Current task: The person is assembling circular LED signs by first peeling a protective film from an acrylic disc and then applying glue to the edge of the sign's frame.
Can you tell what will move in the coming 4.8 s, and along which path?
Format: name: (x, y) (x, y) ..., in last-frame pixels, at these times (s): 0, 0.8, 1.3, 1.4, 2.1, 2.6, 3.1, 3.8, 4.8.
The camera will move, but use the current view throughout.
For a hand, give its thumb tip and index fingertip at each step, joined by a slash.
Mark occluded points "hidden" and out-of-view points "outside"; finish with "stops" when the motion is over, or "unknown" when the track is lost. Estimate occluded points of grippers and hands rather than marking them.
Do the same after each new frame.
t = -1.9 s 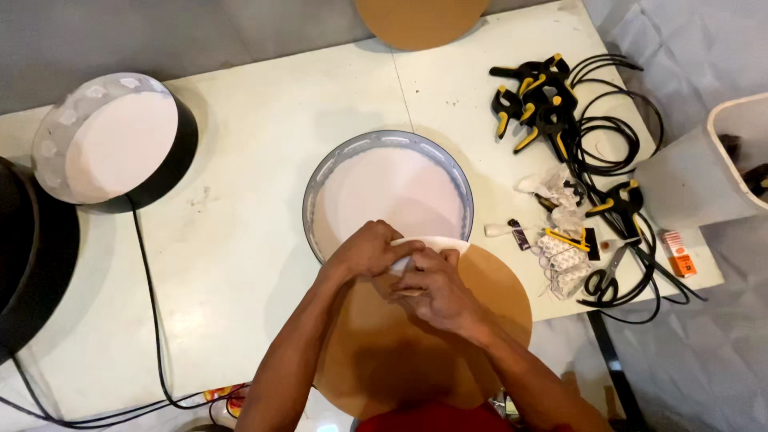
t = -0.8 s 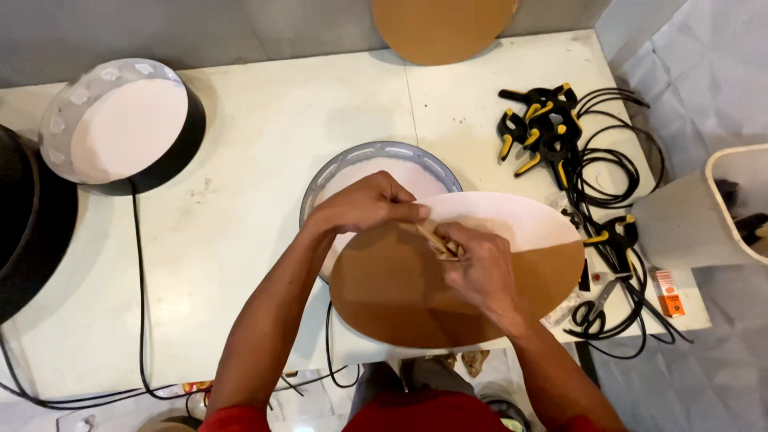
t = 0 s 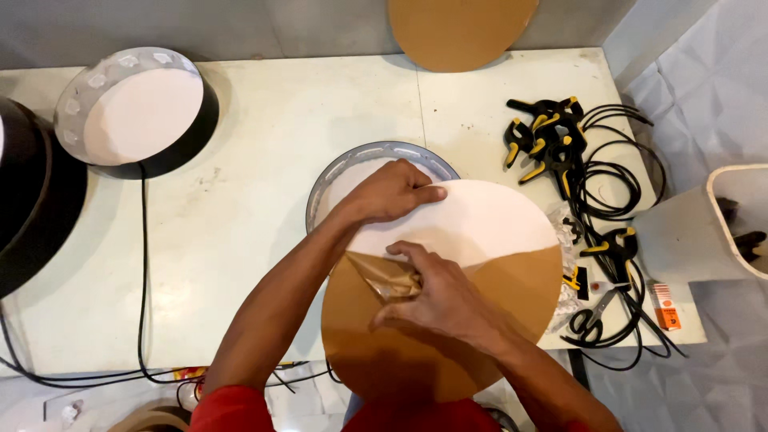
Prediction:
white acrylic disc: (442, 290) (455, 193) (439, 198) (441, 196) (440, 169) (424, 176) (436, 149) (413, 172) (404, 178)
brown protective film: (432, 318) (407, 212) (402, 210) (400, 213) (394, 181) (376, 198) (378, 172) (358, 199) (350, 190)
left hand: (437, 192)/(420, 208) (389, 171)/(377, 179) (388, 168)/(336, 170) (377, 182)/(338, 197) (348, 165)/(332, 194) (320, 145)/(308, 161) (358, 168)/(330, 161) (313, 168)/(299, 178) (331, 173)/(310, 186)
right hand: (377, 321)/(390, 250) (437, 174)/(448, 184) (460, 167)/(464, 184) (458, 168)/(465, 179) (439, 147)/(466, 163) (430, 200)/(434, 184) (423, 121)/(442, 134) (392, 199)/(424, 202) (400, 191)/(398, 196)

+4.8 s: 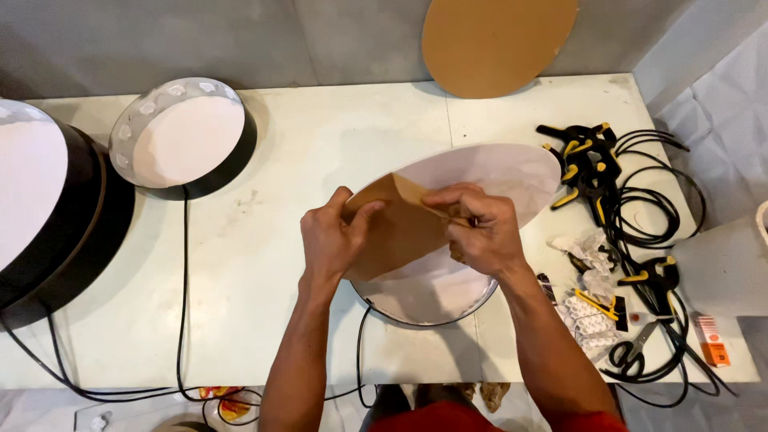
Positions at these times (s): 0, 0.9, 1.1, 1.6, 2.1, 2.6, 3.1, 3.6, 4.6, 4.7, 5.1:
white acrylic disc: (450, 214) (453, 199) (445, 206) (455, 206) (458, 214) (455, 225) (466, 226) (463, 216) (449, 165) (453, 168) (453, 153)
brown protective film: (397, 224) (400, 205) (390, 210) (398, 217) (417, 208) (413, 225) (425, 240) (448, 236) (469, 222) (470, 225) (473, 234)
left hand: (377, 207)/(357, 219) (368, 213)/(348, 233) (362, 203)/(336, 222) (358, 194)/(353, 205) (379, 228)/(363, 202) (371, 225)/(345, 236) (384, 216)/(372, 221) (371, 213)/(362, 226) (361, 210)/(358, 223) (362, 215)/(359, 228) (352, 215)/(349, 231)
right hand: (446, 226)/(446, 232) (453, 186)/(482, 206) (437, 213)/(467, 227) (399, 255)/(447, 211) (474, 174)/(479, 182) (459, 215)/(476, 225) (430, 228)/(424, 218) (452, 215)/(484, 226) (483, 235)/(485, 193) (482, 235)/(486, 190) (493, 232)/(490, 222)

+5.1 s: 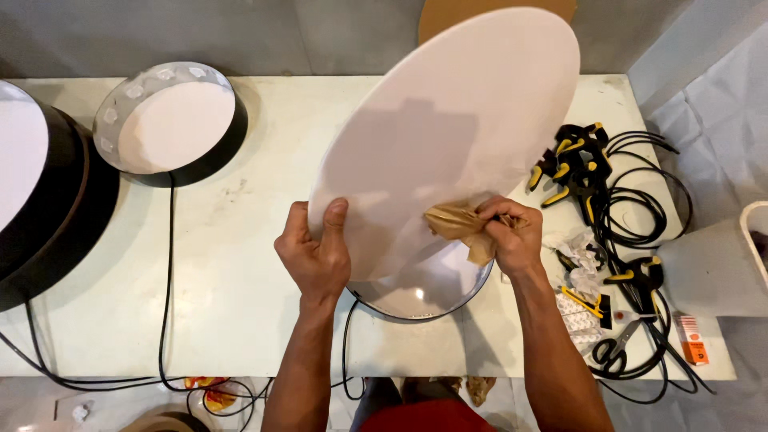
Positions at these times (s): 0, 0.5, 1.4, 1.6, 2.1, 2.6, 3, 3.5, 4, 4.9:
white acrylic disc: (444, 144) (398, 116) (419, 184) (448, 209) (542, 262) (512, 238) (513, 243) (545, 254) (570, 262) (445, 243)
brown protective film: (462, 228) (419, 324) (324, 405) stops
round black sign frame with cable: (416, 250) (416, 250) hidden hidden (403, 231) (409, 233) (392, 213) (422, 193) (440, 209) (448, 201)
left hand: (339, 204)/(336, 220) (293, 192)/(294, 211) (293, 211)/(289, 233) (318, 207)/(324, 213) (353, 256)/(364, 278) (384, 302)/(370, 307) (334, 269)/(329, 257) (379, 236)/(343, 185) (398, 232)/(401, 170) (436, 229)/(449, 162)
right hand: (483, 226)/(480, 217) (433, 338)/(429, 293) (580, 250)/(573, 227) (574, 243)/(604, 223) (696, 241)/(699, 229) (615, 224)/(633, 227) (628, 243)/(656, 227) unknown

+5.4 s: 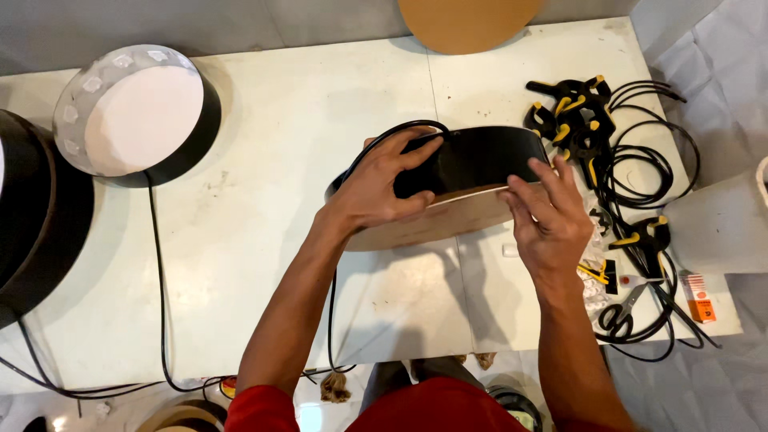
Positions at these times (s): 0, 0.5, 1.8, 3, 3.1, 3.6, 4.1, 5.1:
white acrylic disc: (438, 220) (443, 216) (451, 218) (466, 220) (460, 220) (452, 217) (449, 215) (459, 210)
round black sign frame with cable: (438, 180) (440, 179) (450, 181) (464, 181) (459, 182) (450, 178) (451, 177) (461, 172)
left hand: (430, 203)/(445, 138) (438, 194)/(454, 143) (456, 213)/(459, 126) (429, 219)/(406, 142) (430, 220)/(408, 141) (423, 209)/(399, 129) (425, 204)/(418, 135) (450, 198)/(459, 152)
right hand: (503, 189)/(510, 178) (491, 187)/(501, 174) (493, 195)/(502, 168) (507, 203)/(513, 164) (507, 202)/(513, 169) (472, 186)/(464, 181) (474, 188)/(465, 184) (481, 184)/(474, 183)

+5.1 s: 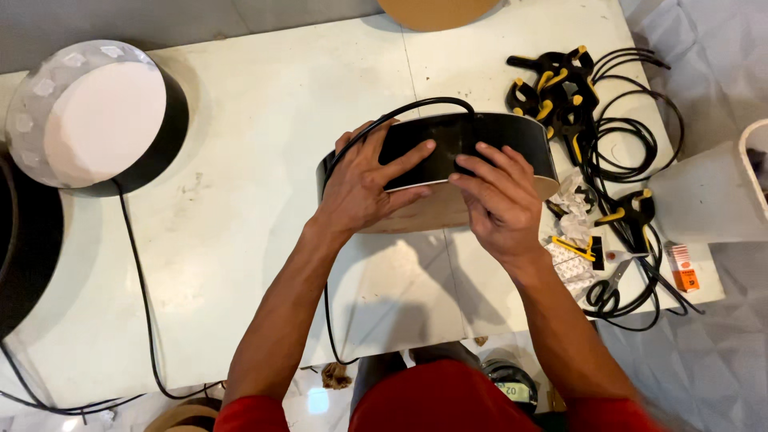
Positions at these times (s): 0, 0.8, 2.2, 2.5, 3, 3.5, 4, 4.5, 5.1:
white acrylic disc: (437, 206) (460, 205) (432, 213) stops
round black sign frame with cable: (437, 166) (450, 167) (423, 173) (420, 174) (426, 173) stops
small white glue bottle: hidden (500, 232) (473, 210) (469, 203) (476, 204) (464, 207) (464, 207) (452, 209) (505, 192)
right hand: (457, 178)/(450, 178) (508, 226)/(514, 243) (453, 220)/(463, 205) (444, 218)/(459, 197) (453, 215)/(462, 194) (444, 219)/(453, 200) (443, 218)/(452, 198) (430, 219)/(438, 200) (485, 205)/(484, 190)

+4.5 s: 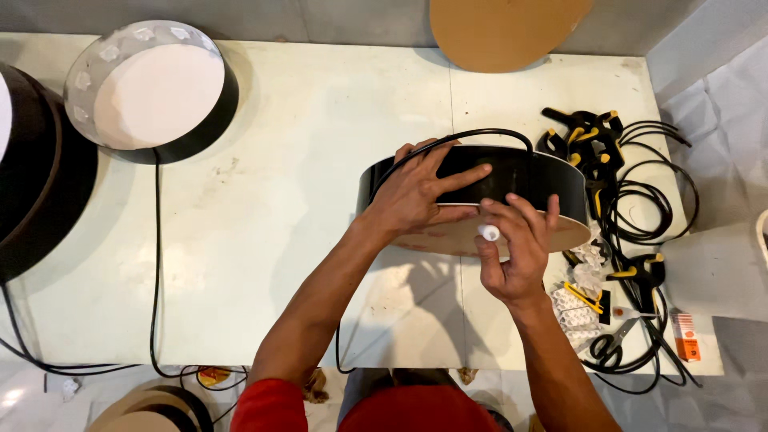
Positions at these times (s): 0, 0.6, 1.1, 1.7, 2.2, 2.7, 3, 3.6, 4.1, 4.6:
white acrylic disc: (468, 232) (471, 232) (475, 233) (478, 232) (477, 233) (475, 230) (478, 231) (481, 232) (486, 231) (487, 229)
round black sign frame with cable: (473, 192) (472, 192) (477, 195) (478, 193) (478, 194) (476, 192) (479, 191) (481, 193) (488, 190) (490, 190)
small white glue bottle: (490, 233) (544, 226) (509, 237) (537, 212) (551, 241) (553, 237) (554, 235) (524, 240) (532, 238) (545, 238)
left hand: (475, 215)/(488, 170) (474, 217)/(488, 171) (477, 218)/(491, 171) (482, 219)/(484, 139) (484, 219)/(486, 140) (483, 218)/(486, 140) (482, 220)/(484, 142) (485, 218)/(492, 146) stops
right hand: (474, 236)/(483, 221) (530, 232)/(530, 219) (491, 241)/(500, 220) (520, 217)/(522, 198) (540, 242)/(540, 226) (540, 242)/(560, 210) (546, 235)/(552, 223) (506, 213)/(506, 209) (514, 210)/(515, 207) (518, 213)/(523, 210)

